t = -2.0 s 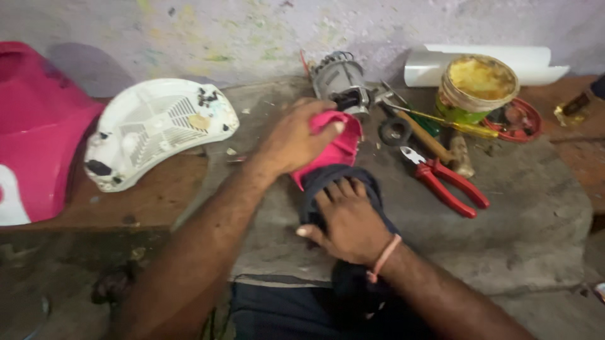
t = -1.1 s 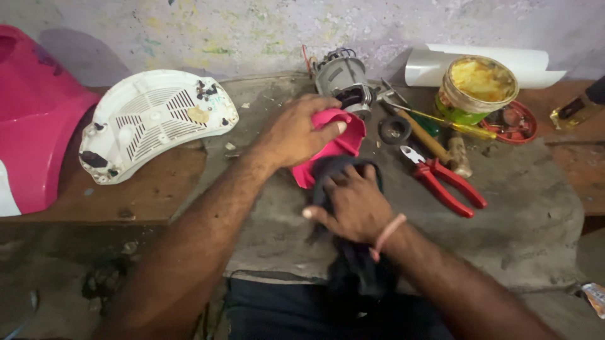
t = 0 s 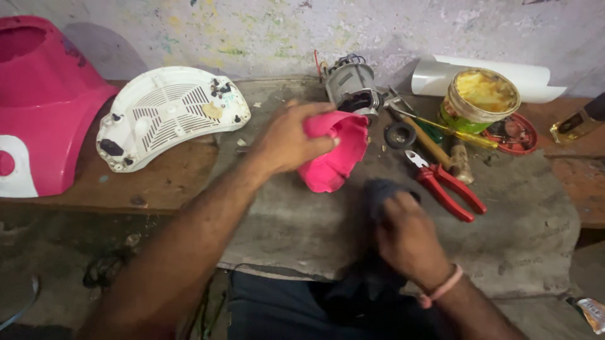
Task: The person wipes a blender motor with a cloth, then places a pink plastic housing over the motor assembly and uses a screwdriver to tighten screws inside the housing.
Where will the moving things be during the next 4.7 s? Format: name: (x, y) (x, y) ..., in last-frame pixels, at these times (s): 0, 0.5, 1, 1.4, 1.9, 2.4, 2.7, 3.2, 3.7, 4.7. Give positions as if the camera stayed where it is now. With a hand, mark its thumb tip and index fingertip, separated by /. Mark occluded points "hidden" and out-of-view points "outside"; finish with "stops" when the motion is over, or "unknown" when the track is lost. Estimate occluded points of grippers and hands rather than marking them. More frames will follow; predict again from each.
dark navy cloth: (378, 241) (361, 232) (358, 234) (358, 233) (367, 244) (358, 229) (359, 227) (359, 226) (382, 238) (360, 230)
left hand: (330, 144)/(325, 109) (349, 133)/(338, 106) (346, 134)/(338, 106) (346, 136)/(340, 107) (346, 135)/(341, 107) (346, 137)/(341, 108) (345, 138)/(340, 109) (346, 137)/(341, 108) (346, 133)/(338, 106) (360, 133)/(342, 112)
right hand: (380, 226)/(382, 205) (312, 213)/(332, 185) (308, 216)/(325, 187) (316, 229)/(334, 197) (378, 215)/(377, 209) (324, 218)/(334, 196) (312, 212)/(333, 188) (303, 210)/(324, 180) (388, 197)/(392, 186) (316, 216)/(337, 192)

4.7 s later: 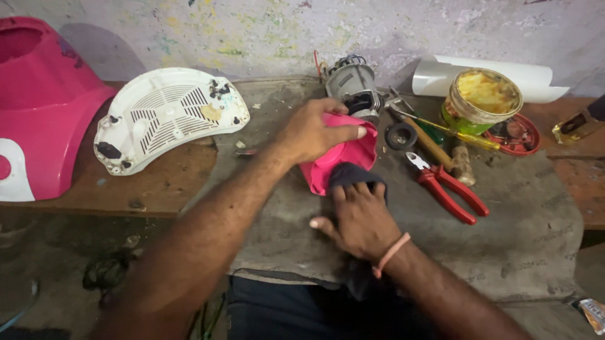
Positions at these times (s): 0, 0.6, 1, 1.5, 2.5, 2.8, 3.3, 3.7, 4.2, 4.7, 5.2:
dark navy cloth: (361, 231) (357, 229) (349, 225) (351, 224) (355, 234) (354, 238) (412, 242) (397, 228) (364, 239) (365, 239) (369, 239)
left hand: (361, 134)/(343, 112) (357, 135)/(342, 114) (355, 132)/(340, 111) (354, 131)/(338, 110) (354, 133)/(338, 111) (358, 131)/(338, 109) (330, 177)/(308, 107) (344, 132)/(335, 107) stops
right hand: (316, 218)/(337, 193) (310, 220)/(336, 195) (310, 236)/(337, 209) (320, 220)/(333, 213) (311, 216)/(334, 189) (330, 217)/(346, 202) (447, 205)/(433, 182) (399, 188)/(407, 154) (303, 212)/(329, 167) (310, 219)/(333, 188) (318, 204)/(341, 169)

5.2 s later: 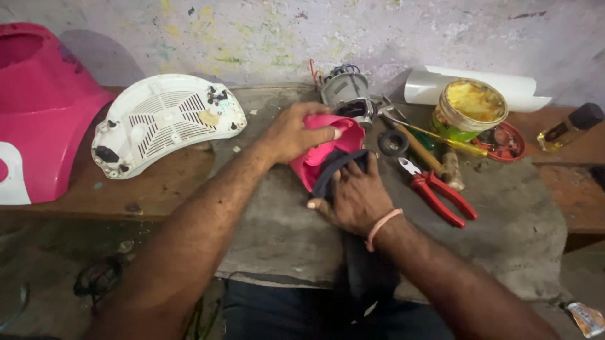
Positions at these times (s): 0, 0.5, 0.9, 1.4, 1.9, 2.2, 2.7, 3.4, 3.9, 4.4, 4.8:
small pink plastic cup-shaped housing: (328, 150) (326, 150) (325, 154) (325, 165) (330, 169) (326, 166) (307, 160) (303, 167) (305, 164) (321, 161) (327, 152)
dark navy cloth: (361, 241) (356, 242) (367, 247) (371, 240) (371, 240) (364, 243) (489, 222) (489, 240) (475, 186) stops
yellow-handled screwdriver: (445, 142) (445, 142) (445, 142) (445, 142) (445, 142) (445, 142) (445, 142) (445, 142) (415, 123) (407, 98) (341, 84)
left hand: (336, 137)/(326, 113) (332, 136)/(324, 112) (325, 137)/(319, 108) (332, 233)/(357, 180) (330, 146)/(315, 140) (318, 157)/(311, 126) (299, 135)/(302, 117) (296, 129)/(287, 111) (312, 174)/(280, 108) (328, 195)/(297, 119) (350, 181)/(302, 117)
right hand: (311, 207)/(333, 173) (307, 216)/(324, 187) (374, 195)/(371, 187) (379, 176)/(372, 187) (357, 190)/(381, 207) (352, 201)/(375, 212) (511, 174)/(524, 149) (455, 159)/(461, 139) (405, 110)/(422, 138) (416, 112)/(416, 93) (410, 96)/(415, 56)

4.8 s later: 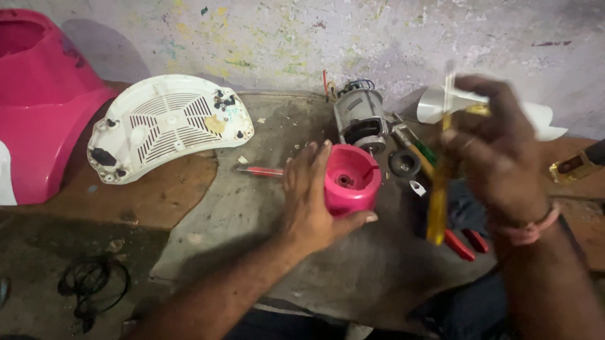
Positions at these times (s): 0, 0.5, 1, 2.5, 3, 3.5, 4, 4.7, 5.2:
small pink plastic cup-shaped housing: (349, 182) (347, 199) (345, 184) (343, 186) stops
yellow-handled screwdriver: (441, 165) (357, 124) (389, 119) (369, 135) (368, 128) (371, 131) (369, 134) (368, 144) (376, 138)
left hand: (372, 215)/(327, 145) (363, 172)/(370, 154) (349, 215)/(335, 130) (345, 214)/(330, 137) stops
right hand: (447, 134)/(456, 92) (392, 120)/(388, 95) (369, 160)/(373, 153) (359, 172)/(361, 167) (363, 168)/(363, 162) (360, 171)/(363, 166) (358, 172)/(358, 167) (354, 172)/(354, 169) (354, 176)/(357, 172)

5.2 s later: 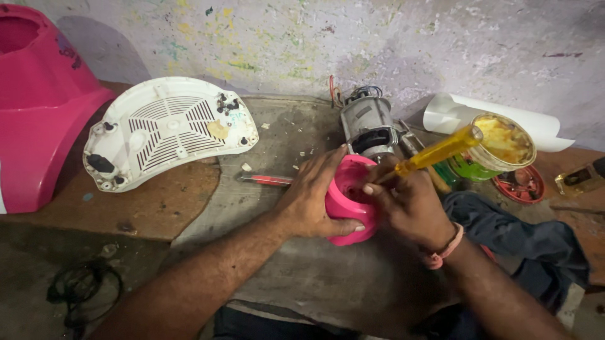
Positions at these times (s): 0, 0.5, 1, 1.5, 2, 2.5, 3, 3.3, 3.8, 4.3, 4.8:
small pink plastic cup-shaped housing: (353, 199) (354, 200) (355, 202) (357, 201) (353, 202) (364, 211) (341, 160) (318, 160) (314, 125) (312, 114) (309, 118)
yellow-handled screwdriver: (414, 163) (417, 165) (404, 169) (417, 164) (442, 195) (455, 281) (449, 232) (407, 181) (391, 159) (370, 158) (365, 153)
left hand: (357, 229)/(343, 147) (358, 229)/(344, 148) (358, 229)/(345, 148) (358, 229)/(345, 148) (347, 177)/(330, 140) (363, 195)/(344, 169) (333, 168)/(320, 118) (326, 150)/(319, 114) (313, 115)/(308, 77) (314, 111)/(308, 73) (309, 107)/(307, 78)
right hand: (368, 187)/(371, 183) (370, 184)/(369, 179) (367, 188)/(369, 182) (368, 186)/(370, 181) (386, 192)/(387, 188) (403, 229)/(404, 231) (391, 203)/(395, 198) (362, 163)/(365, 158) (347, 138)/(349, 135) (337, 132)/(339, 127) (330, 132)/(333, 128)

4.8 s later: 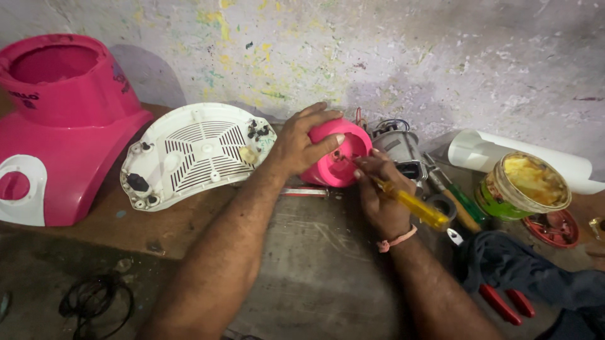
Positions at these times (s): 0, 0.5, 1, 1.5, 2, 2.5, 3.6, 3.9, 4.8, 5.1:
yellow-handled screwdriver: (394, 191) (394, 189) (394, 188) (392, 192) (396, 189) (392, 190) (396, 190) (402, 187) (399, 192) (409, 198)

